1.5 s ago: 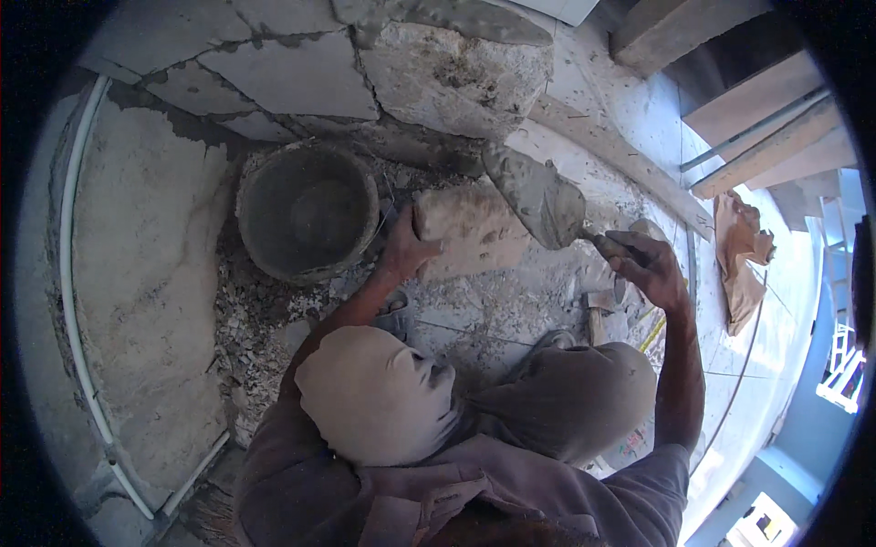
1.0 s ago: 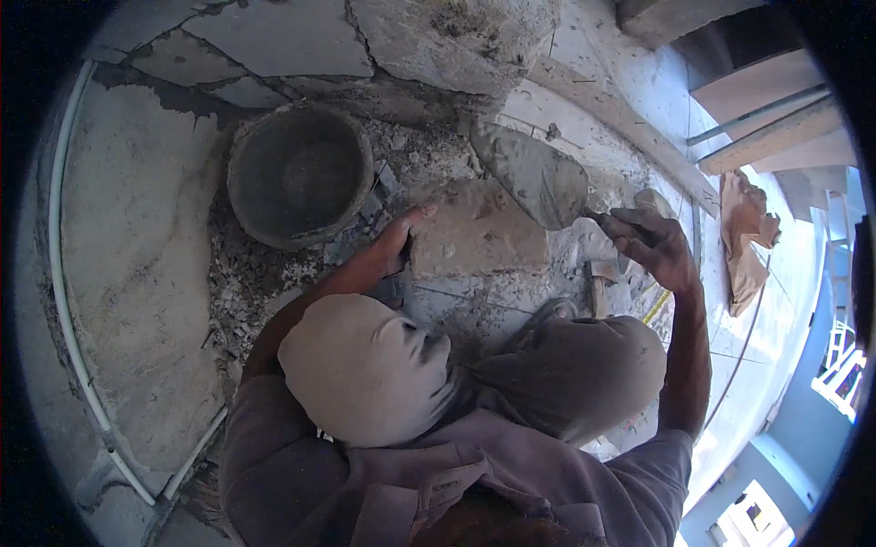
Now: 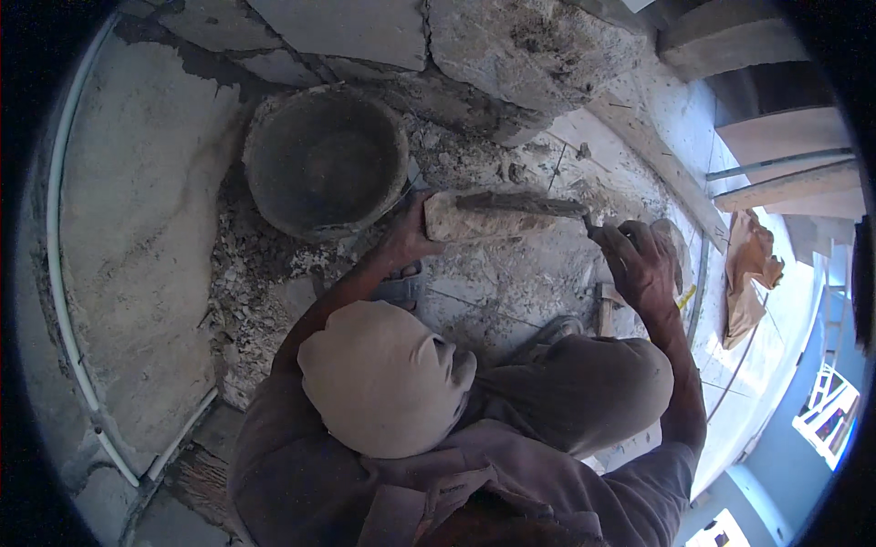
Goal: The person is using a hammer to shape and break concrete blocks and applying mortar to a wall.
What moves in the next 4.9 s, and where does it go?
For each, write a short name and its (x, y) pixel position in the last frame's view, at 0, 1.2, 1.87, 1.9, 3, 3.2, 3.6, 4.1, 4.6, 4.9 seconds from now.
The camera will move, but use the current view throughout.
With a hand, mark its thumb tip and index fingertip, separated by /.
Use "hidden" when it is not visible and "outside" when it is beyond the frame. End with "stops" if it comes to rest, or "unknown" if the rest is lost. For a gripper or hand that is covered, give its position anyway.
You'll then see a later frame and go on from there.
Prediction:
rough concrete block: (482, 220) (482, 200) (502, 198) (501, 199) (505, 200) (507, 202) (504, 196) (508, 203) (524, 219) (532, 224)
mason's trowel with wooden handle: (545, 206) (441, 145) (352, 173) (354, 170) (556, 189) (534, 190) (543, 223) (593, 228) (621, 230) (601, 217)
left hand: (444, 242)/(432, 187) (470, 230)/(463, 175) (491, 221)/(490, 180) (488, 215)/(488, 179) (466, 229)/(454, 174) (470, 227)/(454, 172) (472, 227)/(456, 173) (472, 235)/(456, 181) (481, 249)/(478, 193) (487, 254)/(488, 196)
right hand: (610, 242)/(610, 223) (551, 197)/(525, 161) (381, 175)/(386, 165) (381, 173)/(388, 163) (634, 243)/(627, 214) (609, 236)/(594, 213) (590, 252)/(591, 232) (620, 278)/(629, 257) (659, 291)/(660, 260) (643, 276)/(640, 247)

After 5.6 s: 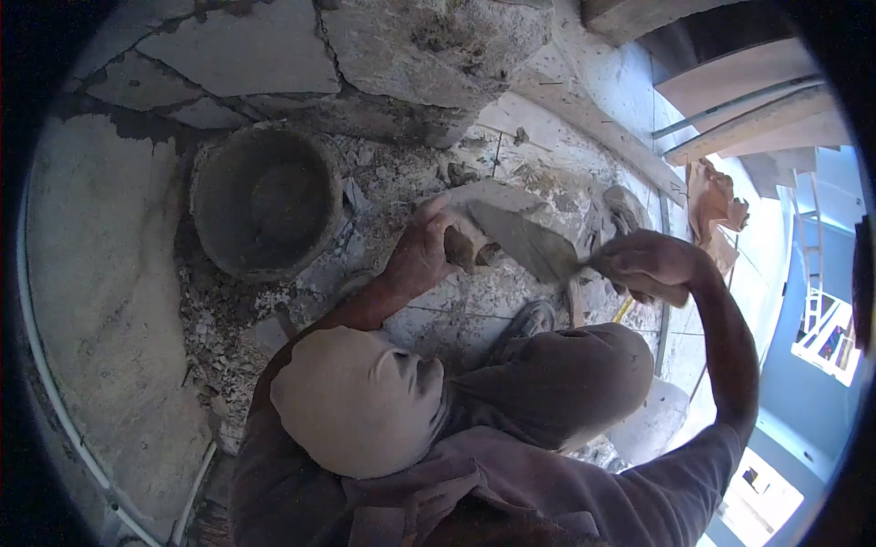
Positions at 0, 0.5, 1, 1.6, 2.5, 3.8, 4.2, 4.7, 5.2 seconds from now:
rough concrete block: (482, 223) (481, 209) (446, 206) (443, 212) (449, 216) (474, 218) (482, 205) (471, 196) (462, 193)
mason's trowel with wooden handle: (539, 250) (582, 190) (514, 231) (510, 224) (529, 216) (546, 210) (525, 202) (521, 203) (490, 229)
left hand: (462, 257)/(453, 213) (439, 242)/(416, 198) (421, 247)/(388, 203) (427, 248)/(394, 203) (431, 248)/(400, 207) (454, 253)/(440, 201) (454, 233)/(430, 179) (435, 231)/(409, 182) (429, 229)/(399, 187)
right hand: (614, 263)/(599, 257) (604, 244)/(601, 228) (570, 280)/(569, 250) (566, 272)/(559, 249) (603, 260)/(590, 234) (617, 241)/(602, 218) (601, 240)/(588, 214) (587, 249)/(581, 222) (543, 263)/(537, 240)

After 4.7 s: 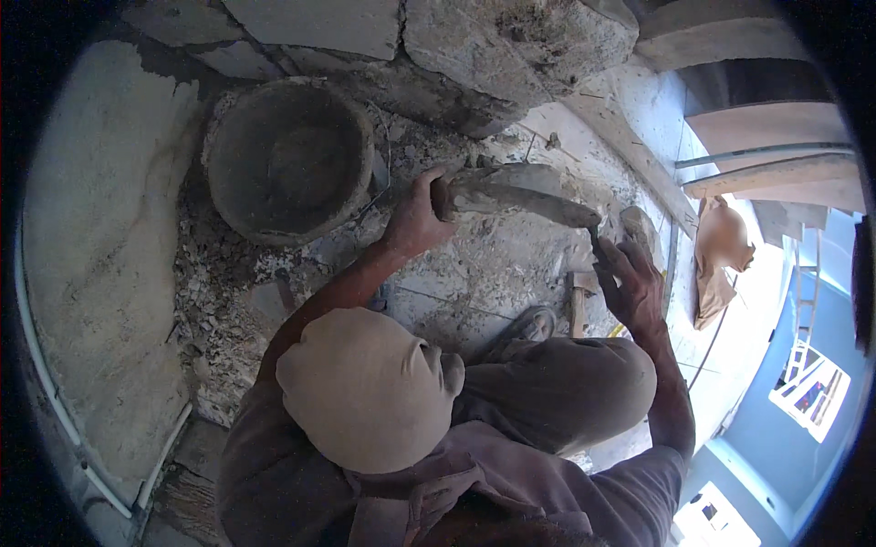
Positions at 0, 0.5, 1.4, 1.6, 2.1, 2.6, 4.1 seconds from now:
rough concrete block: (498, 191) (488, 187) (474, 190) (469, 192) (475, 192) (485, 191) (496, 208)
mason's trowel with wooden handle: (550, 208) (509, 228) (565, 220) (526, 223) (544, 219) (584, 220) (558, 189)
left hand: (456, 221)/(438, 166) (449, 217)/(426, 170) (443, 221)/(413, 173) (446, 222)/(417, 173) (448, 223)/(424, 170) (445, 221)/(425, 171) (461, 239)/(448, 188)
right hand: (606, 265)/(605, 238) (556, 270)/(554, 246) (601, 283)/(602, 255) (580, 281)/(575, 258) (595, 279)/(593, 253) (615, 272)/(612, 254) (602, 252)/(607, 228)

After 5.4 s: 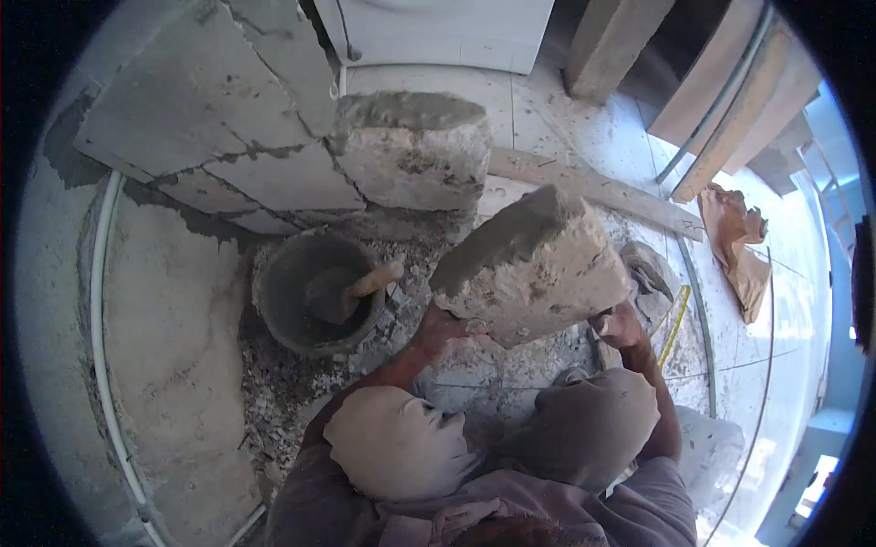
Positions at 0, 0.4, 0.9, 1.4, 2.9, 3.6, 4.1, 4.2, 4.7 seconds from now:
rough concrete block: (531, 268) (564, 104) (435, 1) (407, 11) (418, 29) (366, 25) (375, 25) (376, 27) outside
hatchet-style hammer with wooden handle: (605, 349) (605, 349) (605, 349) (605, 349) (597, 363) (547, 140) (588, 107) (553, 105) (574, 184)
left hand: (471, 327)/(472, 280) (493, 236)/(481, 171) (502, 273)/(511, 225) unknown
right hand: (590, 323)/(579, 276) (677, 177)/(660, 112) outside outside (587, 385)/(598, 383) (545, 179)/(536, 172) (542, 144)/(529, 139) (523, 149)/(512, 141) (592, 260)/(571, 247)

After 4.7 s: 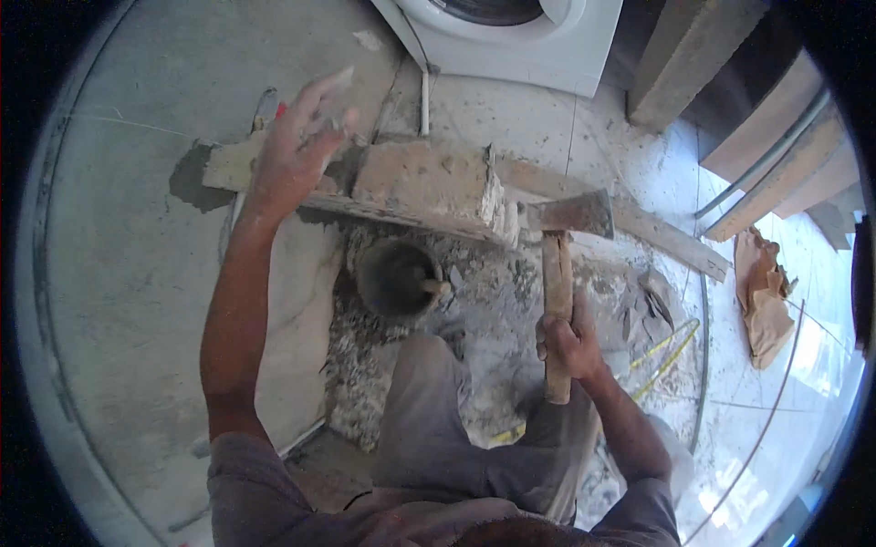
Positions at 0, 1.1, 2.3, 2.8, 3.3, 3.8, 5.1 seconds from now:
rough concrete block: (427, 185) (427, 185) (435, 206) (439, 206) (438, 204) (441, 194) (461, 185)
hatchet-style hammer with wooden handle: (557, 267) (512, 287) (555, 284) (551, 250) (514, 233) (472, 137) (346, 142)
left hand: (365, 116)/(355, 73) (396, 229)/(346, 166) (405, 209)/(412, 222) (415, 211)/(424, 224) (422, 207)/(430, 220) (425, 197)/(433, 215) (411, 225)/(423, 222)
right hand: (552, 316)/(550, 301) (504, 334)/(509, 327) (513, 320)/(512, 304) (520, 314)/(513, 309) (510, 321)/(503, 320) (509, 326)/(546, 268) (493, 276)/(495, 232)

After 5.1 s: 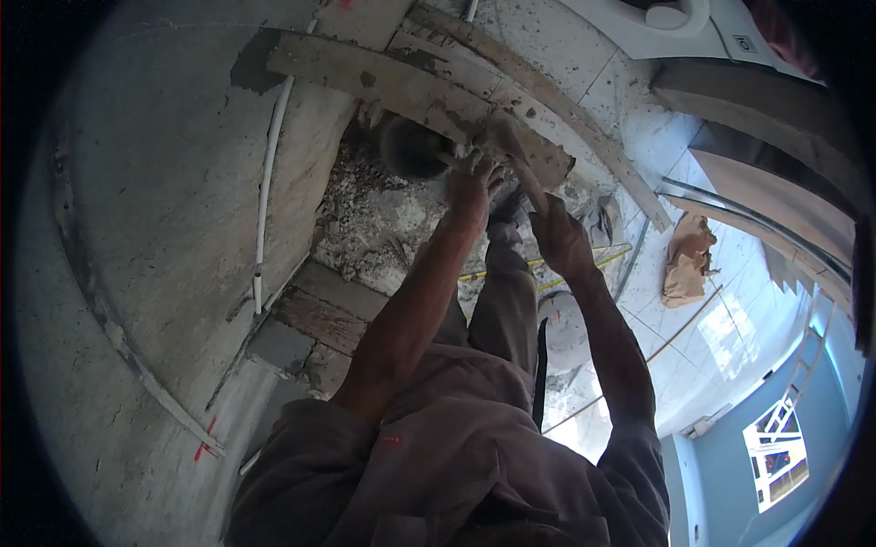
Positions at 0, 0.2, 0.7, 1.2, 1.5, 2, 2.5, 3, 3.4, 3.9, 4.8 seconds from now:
mason's trowel with wooden handle: (441, 156) (441, 156) (441, 156) (441, 156) (441, 156) (441, 156) (441, 156) (469, 171) (535, 263) (611, 305) (630, 313)
hatchet-style hammer with wooden handle: (523, 171) (539, 177) (548, 206) (568, 271) (583, 240) (592, 222) stops
round mortar bucket: (415, 146) (415, 146) (415, 146) (415, 146) (415, 146) (415, 146) (400, 124) (450, 169) (521, 256) (607, 297) (620, 306)
left hand: (485, 155)/(485, 145) (491, 151)/(484, 139) (488, 153)/(482, 144) (382, 237)/(371, 231) (384, 223)/(370, 219) (413, 191)/(406, 178) (407, 165)/(392, 152) (418, 178)/(411, 178) (472, 280)/(469, 266) (415, 215)/(412, 206) (486, 222)/(482, 222)
right hand: (537, 218)/(546, 192) (552, 223)/(564, 197) (551, 246)/(564, 223) (554, 287)/(558, 285) (557, 255)/(567, 249) (579, 244)/(585, 238) (535, 300)/(531, 303) (489, 282)/(492, 272) (498, 250)/(497, 246) (600, 301)/(598, 298) (558, 349)/(554, 352)

